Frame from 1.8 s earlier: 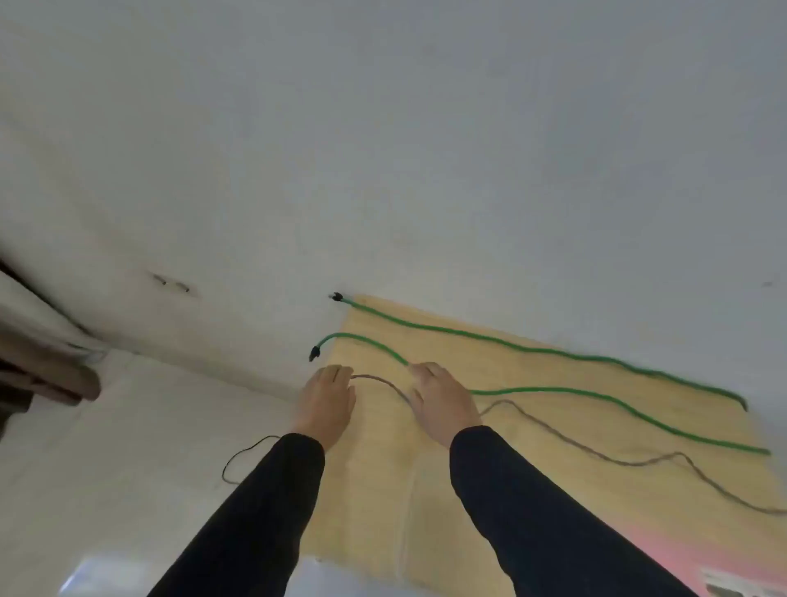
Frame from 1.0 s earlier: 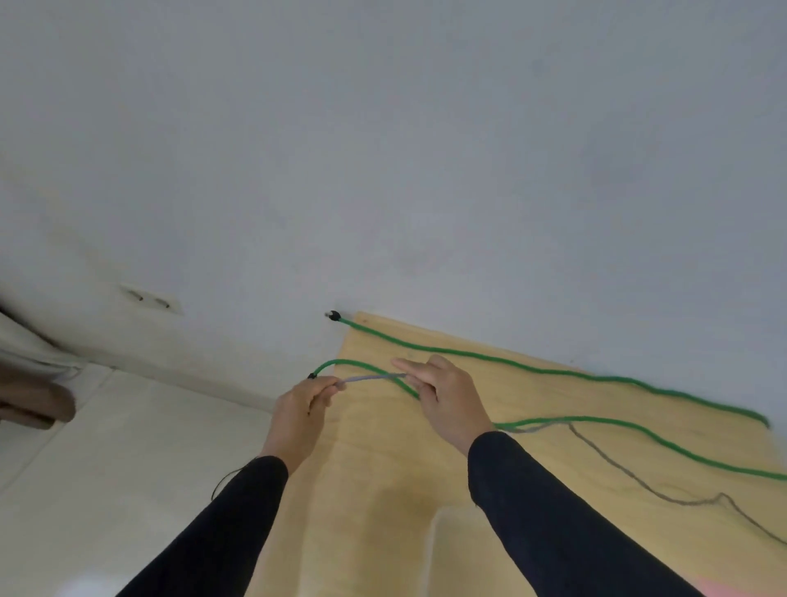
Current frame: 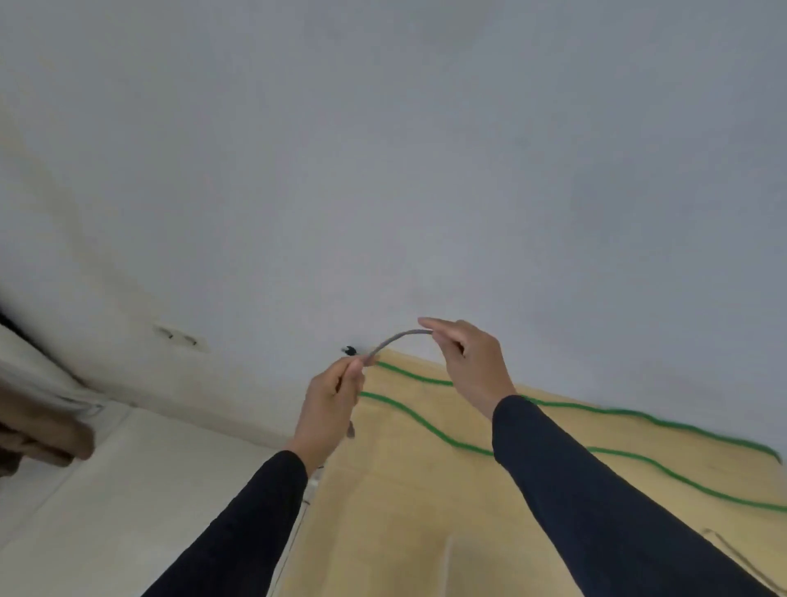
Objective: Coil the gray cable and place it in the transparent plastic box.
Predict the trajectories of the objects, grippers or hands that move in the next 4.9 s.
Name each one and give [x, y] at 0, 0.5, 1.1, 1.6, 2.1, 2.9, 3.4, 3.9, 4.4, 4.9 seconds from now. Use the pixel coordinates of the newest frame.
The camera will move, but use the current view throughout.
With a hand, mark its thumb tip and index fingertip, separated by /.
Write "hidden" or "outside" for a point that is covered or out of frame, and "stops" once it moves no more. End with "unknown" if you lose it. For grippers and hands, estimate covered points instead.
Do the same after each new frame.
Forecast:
gray ethernet cable: [406, 334] [596, 247] [702, 321] [716, 265] [662, 241] [721, 174] [680, 153] [733, 296] [737, 321] [714, 265]
left hand: [356, 358]/[378, 359] [555, 220]/[584, 195] [746, 296]/[784, 294] [764, 227]/outside [714, 213]/[742, 206] outside [685, 100]/[739, 66] outside/[755, 319] outside [746, 216]/outside
right hand: [439, 333]/[419, 319] [629, 328]/[605, 298] [783, 302]/[781, 299] [772, 240]/[756, 219] [744, 304]/[715, 289] [746, 293]/[714, 270] [685, 339]/[656, 292] outside outside/[785, 274] outside/[754, 241]

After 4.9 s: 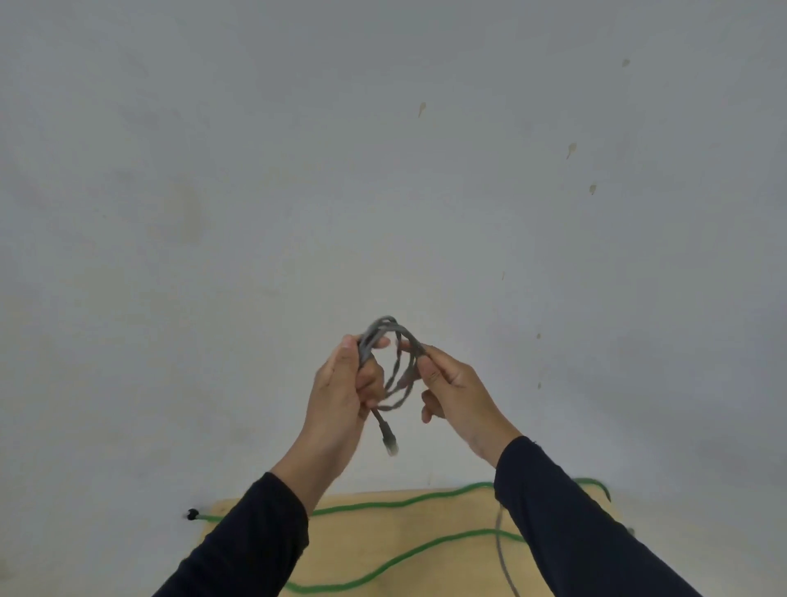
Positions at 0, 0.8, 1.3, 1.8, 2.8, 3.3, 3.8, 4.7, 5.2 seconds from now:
gray ethernet cable: [390, 361] [361, 343] [381, 335] [392, 396] [389, 416] [370, 379] [353, 365] [378, 405] [387, 414]
left hand: [351, 334]/[392, 349] [324, 307]/[350, 300] [341, 300]/[370, 286] [367, 366]/[400, 364] [346, 359]/[389, 369] [320, 337]/[353, 334] [309, 337]/[332, 324] [339, 358]/[373, 362] [348, 352]/[385, 352]
right hand: [415, 355]/[393, 341] [403, 358]/[402, 340] [365, 419]/[366, 392] [380, 380]/[392, 375] [392, 373]/[405, 404] [431, 357]/[409, 362] [358, 417]/[354, 410] [412, 336]/[400, 329] [375, 362]/[370, 372]

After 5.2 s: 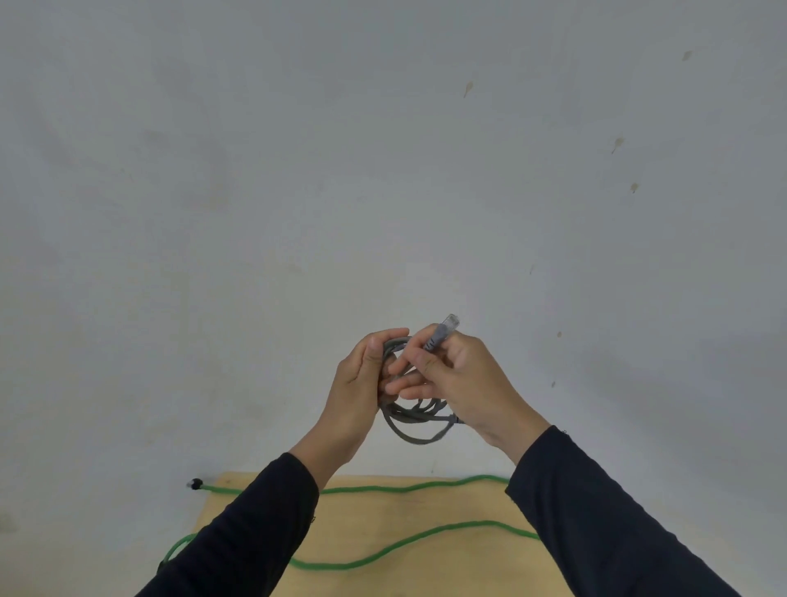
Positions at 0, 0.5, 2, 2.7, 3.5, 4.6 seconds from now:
gray ethernet cable: [416, 401] [430, 412] [423, 430] [422, 430] [394, 537] outside
left hand: [379, 336]/[415, 339] [420, 376]/[437, 362] [422, 363]/[426, 379] [405, 358]/[415, 382] [374, 478]/[388, 467] outside
right hand: [407, 348]/[403, 358] [450, 323]/[454, 287] [447, 390]/[438, 399] [429, 373]/[403, 351] [414, 480]/[394, 472] outside

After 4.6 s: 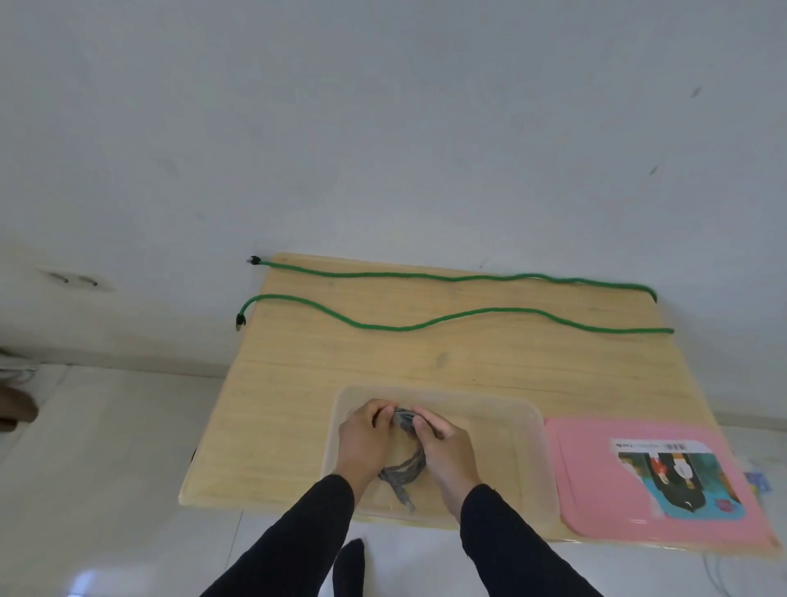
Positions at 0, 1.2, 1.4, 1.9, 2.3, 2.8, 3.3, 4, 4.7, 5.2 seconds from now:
gray ethernet cable: [405, 448] [392, 443] [392, 445] [395, 450] [398, 445] [395, 439] [395, 438] [389, 436] [386, 444] [373, 446]
left hand: [387, 405]/[396, 403] [370, 401]/[370, 392] [372, 403]/[370, 394] [373, 410]/[386, 405] [380, 404]/[391, 397] [371, 399]/[391, 391] [368, 402]/[383, 392] [364, 401]/[378, 389] [366, 398]/[376, 397] [348, 378]/[365, 376]
right hand: [415, 418]/[408, 406] [412, 421]/[408, 404] [412, 418]/[408, 398] [410, 423]/[407, 403] [414, 423]/[411, 403] [410, 416]/[396, 420] [403, 414]/[403, 411] [408, 400]/[405, 400] [403, 406]/[396, 402] [424, 400]/[411, 396]

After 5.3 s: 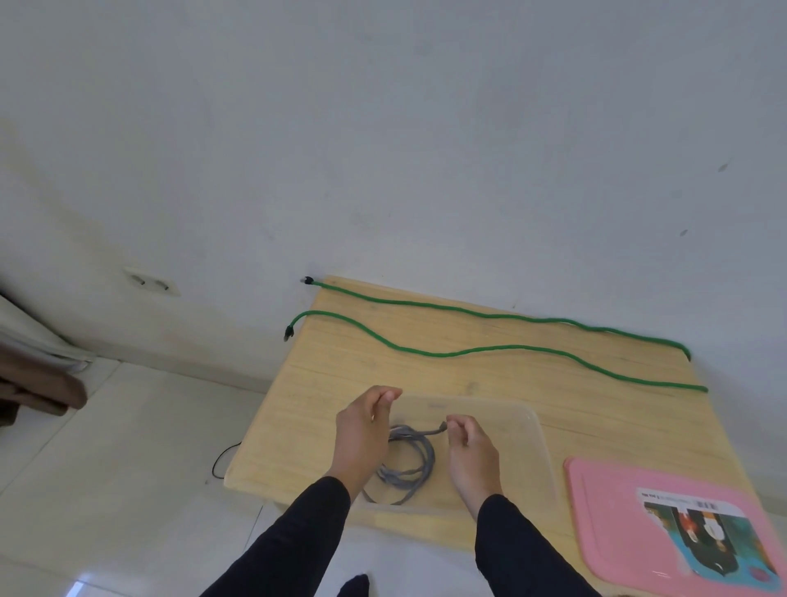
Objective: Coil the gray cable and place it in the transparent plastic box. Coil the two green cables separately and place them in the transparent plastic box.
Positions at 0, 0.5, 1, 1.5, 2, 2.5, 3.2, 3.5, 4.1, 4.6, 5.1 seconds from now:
green cable with black plugs: [477, 350] [477, 350] [477, 350] [447, 366] [402, 241] [487, 205] [571, 166] [520, 72] [543, 186] [492, 91] [529, 198]
left hand: [387, 390]/[401, 387] [361, 358]/[360, 344] [303, 313]/[303, 302] [312, 318]/[318, 312] [335, 217]/[344, 219] [457, 111]/[487, 98] [578, 97]/[620, 117] outside [560, 113]/[603, 140] [497, 18]/[532, 8] [560, 134]/[543, 169]
right hand: [453, 420]/[444, 415] [403, 370]/[406, 350] [333, 312]/[335, 290] [346, 332]/[344, 315] [401, 238]/[395, 217] [508, 226]/[502, 199] [602, 84]/[601, 70] [551, 153]/[533, 135] [589, 106]/[581, 81] [527, 173]/[508, 159] [552, 137]/[548, 84]

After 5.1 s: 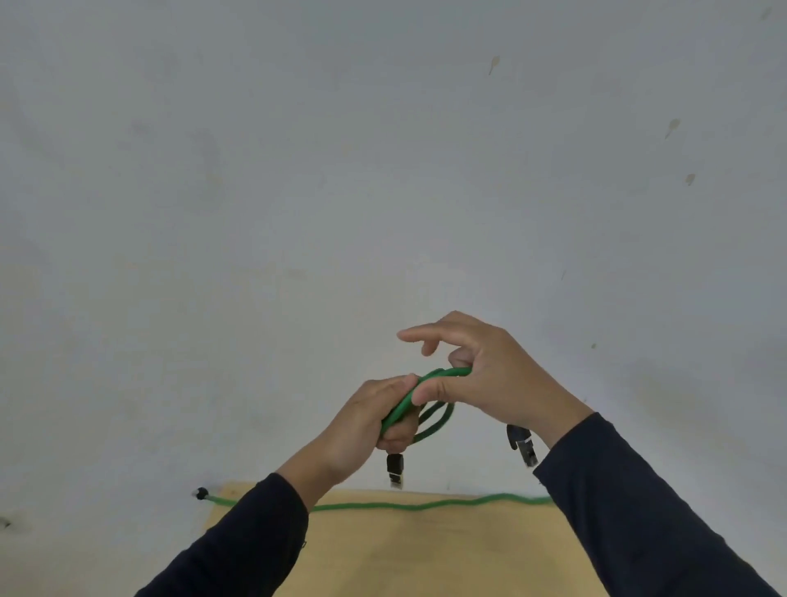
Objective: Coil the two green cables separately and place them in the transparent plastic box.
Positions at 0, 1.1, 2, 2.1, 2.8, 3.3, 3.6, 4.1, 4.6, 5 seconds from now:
green cable with black plugs: [421, 406] [422, 391] [399, 425] [404, 457] outside outside outside outside outside outside
left hand: [420, 377]/[410, 416] [395, 344]/[415, 361] [364, 390]/[391, 392] [369, 420]/[396, 421] outside outside outside outside outside [274, 512]/[273, 485]
right hand: [407, 391]/[395, 336] [454, 344]/[444, 342] [426, 402]/[412, 380] [433, 427]/[418, 407] outside outside outside outside outside [320, 520]/[333, 489]

